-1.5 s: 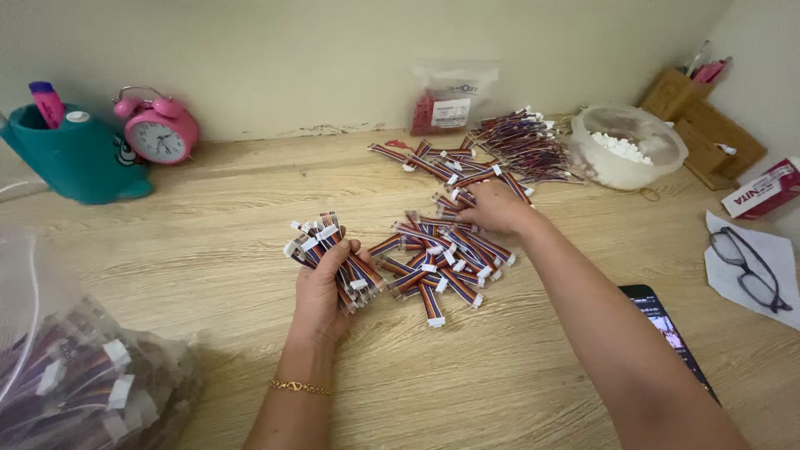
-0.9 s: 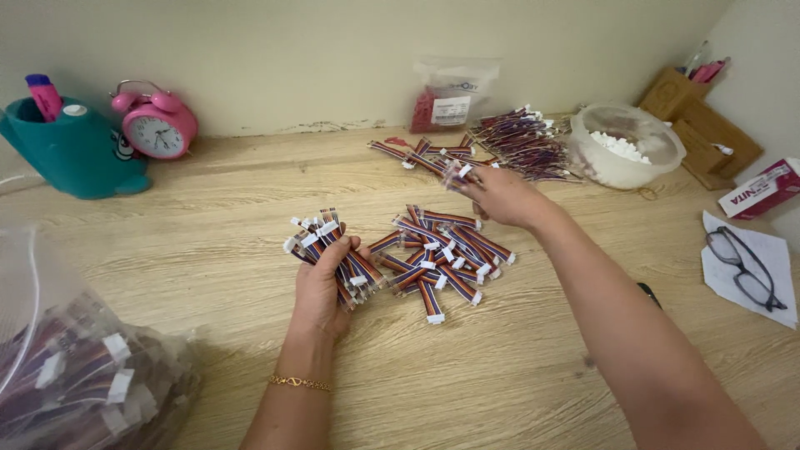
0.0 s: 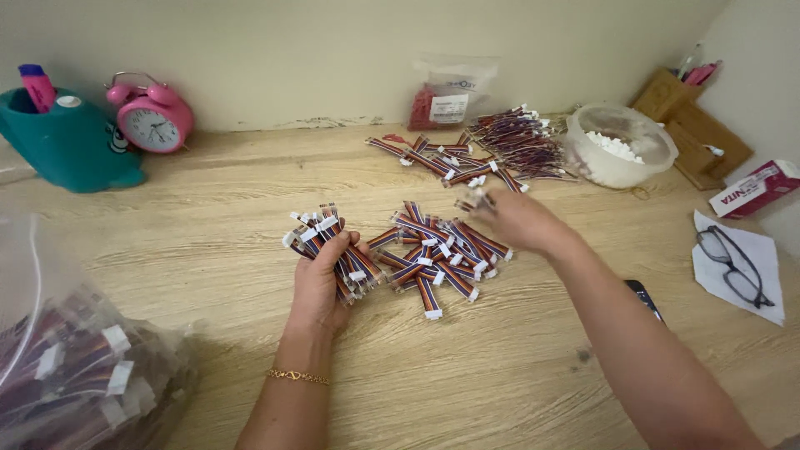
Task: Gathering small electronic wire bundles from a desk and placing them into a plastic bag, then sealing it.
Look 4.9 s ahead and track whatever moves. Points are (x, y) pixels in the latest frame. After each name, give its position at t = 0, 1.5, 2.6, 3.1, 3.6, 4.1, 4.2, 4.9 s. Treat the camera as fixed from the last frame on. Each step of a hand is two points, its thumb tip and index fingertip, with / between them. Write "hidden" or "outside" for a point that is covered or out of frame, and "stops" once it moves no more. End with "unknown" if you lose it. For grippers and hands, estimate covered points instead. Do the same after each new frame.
bundle of ribbon wires: (330, 251) (378, 251) (382, 240) (388, 263) (336, 246) (326, 248) (325, 248) (316, 246)
small bunch of ribbon wires: (475, 200) (434, 218) hidden hidden hidden hidden hidden hidden
left hand: (355, 234)/(349, 227) (408, 242)/(406, 237) (422, 254)/(407, 237) (414, 254)/(407, 237) (356, 232)/(362, 232) (343, 234)/(347, 233) (341, 233)/(348, 233) (330, 232)/(333, 228)
right hand: (469, 218)/(481, 225) (428, 237)/(424, 242) (359, 198)/(383, 190) (355, 236)/(347, 209) (453, 190)/(442, 175) (440, 222)/(438, 213) (451, 214)/(448, 206) (439, 232)/(451, 210)

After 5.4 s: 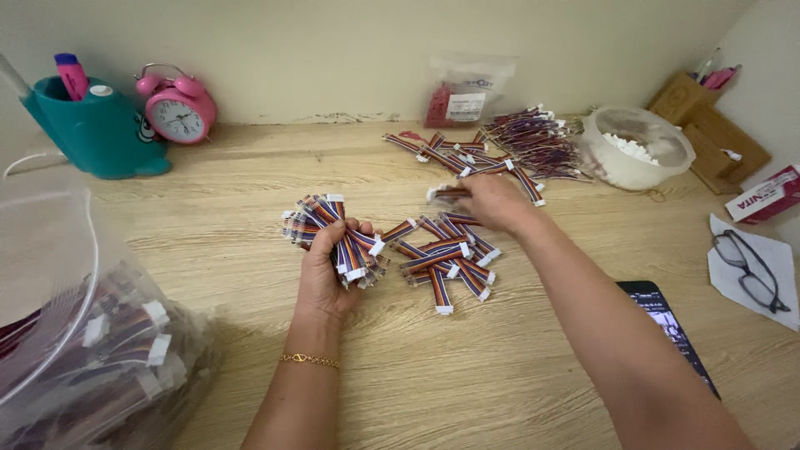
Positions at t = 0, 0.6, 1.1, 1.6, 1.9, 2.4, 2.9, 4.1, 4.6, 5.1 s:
bundle of ribbon wires: (332, 238) (335, 237) (339, 238) (338, 236) (358, 239) (371, 218) (390, 216) outside outside outside
large clear zip bag of wires: (95, 333) (95, 333) (95, 333) (95, 333) (95, 333) (95, 333) (95, 333) (143, 341) (121, 336) (115, 344)
small bunch of ribbon wires: (448, 194) (461, 213) (458, 216) (455, 211) (475, 166) hidden hidden hidden hidden hidden
left hand: (349, 224)/(353, 221) (349, 222)/(356, 222) (349, 223)/(359, 223) (356, 224)/(358, 222) (379, 231)/(381, 229) (399, 209)/(393, 198) (377, 214)/(364, 182) outside outside outside
right hand: (460, 205)/(460, 196) (457, 239)/(478, 225) (469, 238)/(478, 230) (462, 235)/(476, 232) (478, 197)/(482, 196) (384, 222)/(392, 214) (370, 260)/(375, 242) outside outside outside

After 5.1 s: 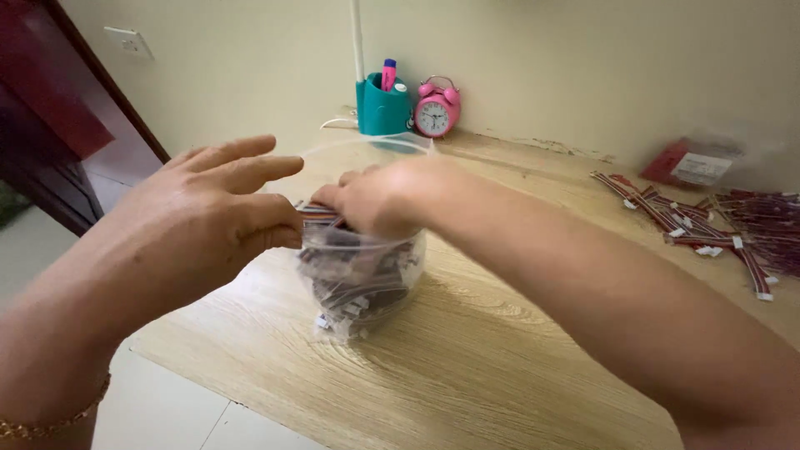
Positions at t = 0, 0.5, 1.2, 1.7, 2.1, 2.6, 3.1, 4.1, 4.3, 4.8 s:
bundle of ribbon wires: (328, 217) (341, 203) hidden hidden hidden hidden hidden hidden hidden hidden
large clear zip bag of wires: (360, 250) (357, 247) (353, 220) (351, 222) (344, 225) (339, 243) (332, 237) (367, 246) stops
bundle of ribbon wires: hidden hidden hidden hidden hidden hidden (573, 257) (580, 250) (599, 265) (561, 248)
left hand: (293, 231)/(290, 237) (289, 223)/(288, 231) (264, 195)/(245, 199) (253, 184)/(238, 188) (238, 180)/(224, 179) (255, 216)/(236, 218) (403, 294)/(421, 261) (594, 269)/(603, 250) (620, 258)/(617, 252) (564, 227)/(573, 227)
right hand: (349, 277)/(313, 205) (353, 206)/(325, 133) (425, 100)/(423, 116) (439, 106)/(421, 119) (426, 108)/(409, 128) (412, 142)/(404, 158) (622, 256)/(621, 247) (649, 274)/(658, 257) (621, 278)/(627, 260) (634, 285)/(634, 270)

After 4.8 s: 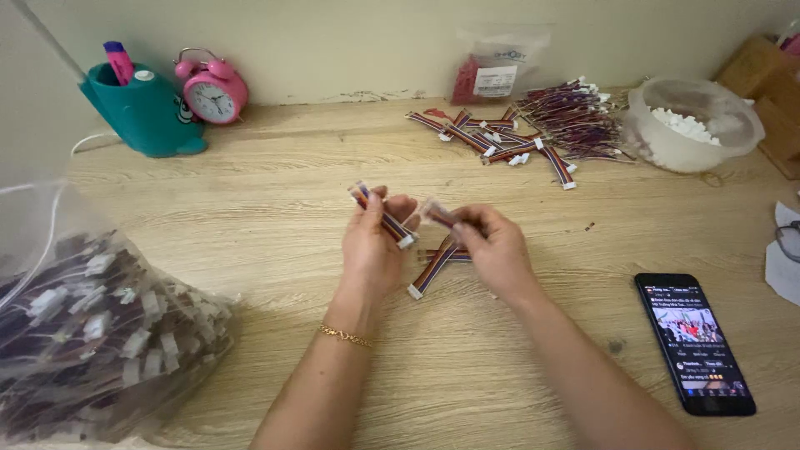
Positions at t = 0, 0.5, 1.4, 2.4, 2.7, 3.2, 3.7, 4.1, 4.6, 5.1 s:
bundle of ribbon wires: (382, 216) (411, 216) (423, 221) (384, 223) (388, 226) (423, 231) (402, 229) (402, 229) (386, 227) (391, 226)
small bunch of ribbon wires: (448, 255) (448, 255) (466, 232) (442, 232) (443, 243) hidden hidden hidden hidden hidden
loose pile of ribbon wires: (490, 139) (490, 139) (490, 139) (490, 139) (490, 139) (490, 139) (484, 125) (477, 158) (457, 201) (457, 201)
left hand: (375, 196)/(384, 192) (416, 196)/(424, 196) (442, 229)/(437, 235) (401, 203)/(397, 212) (406, 209)/(402, 212) (443, 216)/(441, 219) (403, 212)/(409, 206) (407, 211)/(412, 207) (390, 209)/(395, 204) (399, 207)/(403, 206)
right hand: (456, 229)/(452, 215) (468, 217)/(466, 196) (457, 239)/(462, 223) (458, 248)/(455, 235) (458, 265)/(458, 246) (447, 241)/(444, 243) (454, 130)/(461, 109) (441, 181)/(444, 162) (532, 175)/(543, 159) (535, 188)/(552, 184)

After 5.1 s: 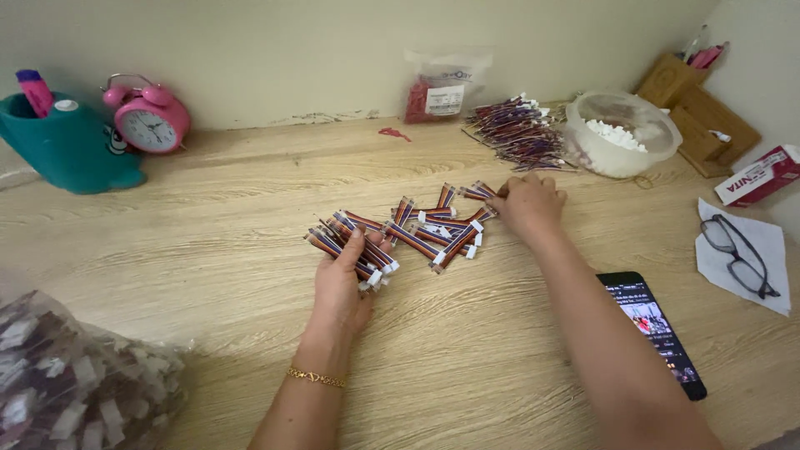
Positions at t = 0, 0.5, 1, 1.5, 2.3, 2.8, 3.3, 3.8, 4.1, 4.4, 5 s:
bundle of ribbon wires: (354, 251) (363, 247) (354, 249) (321, 247) (364, 245) (301, 247) (296, 250) (299, 249) (309, 248) (332, 238) (331, 249)
left hand: (361, 232)/(364, 229) (391, 235)/(383, 234) (370, 225)/(375, 218) (323, 222)/(333, 216) (394, 236)/(388, 224) (297, 225)/(304, 223) (292, 226)/(299, 222) (299, 226)/(302, 225) (318, 224)/(314, 224) (362, 224)/(356, 226) (342, 226)/(344, 221)
right hand: (491, 201)/(506, 197) (418, 226)/(427, 224) (411, 249)/(407, 249) (454, 252)/(448, 240) (396, 256)/(401, 239) (411, 240)/(411, 225) (410, 234)/(405, 223) (362, 235)/(370, 224) (359, 237)/(369, 230) (368, 240)/(357, 229) (459, 232)/(461, 221)

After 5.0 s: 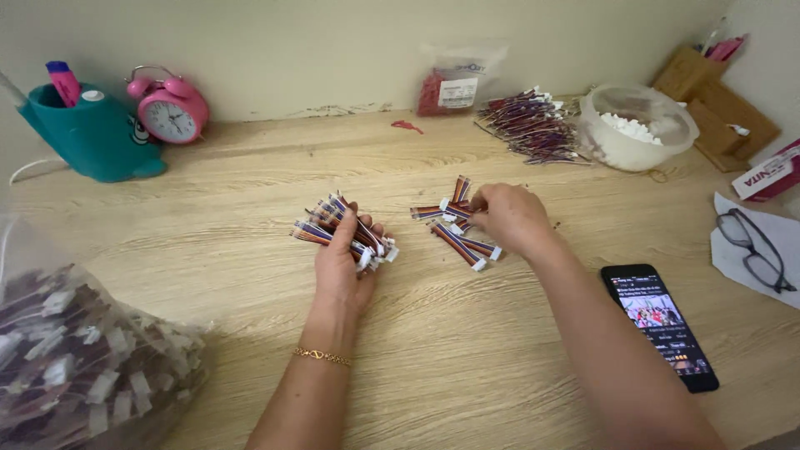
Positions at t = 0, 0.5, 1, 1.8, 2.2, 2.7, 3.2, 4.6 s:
bundle of ribbon wires: (345, 234) (353, 234) (369, 234) (368, 236) (369, 235) (370, 237) (380, 238) (394, 244)
loose pile of ribbon wires: (460, 222) (460, 222) (460, 222) (444, 211) (454, 197) (465, 203) (461, 218) hidden
left hand: (355, 211)/(357, 207) (372, 214)/(368, 209) (400, 225)/(388, 213) (385, 218)/(379, 211) (387, 218)/(380, 215) (389, 221)/(382, 212) (398, 224)/(392, 221) (403, 224)/(411, 219)
right hand: (470, 220)/(472, 209) (467, 243)/(470, 236) (446, 240)/(449, 220) (443, 206)/(441, 200) (451, 199)/(449, 190) (472, 206)/(467, 195) (471, 240)/(476, 227) (423, 320)/(444, 198)

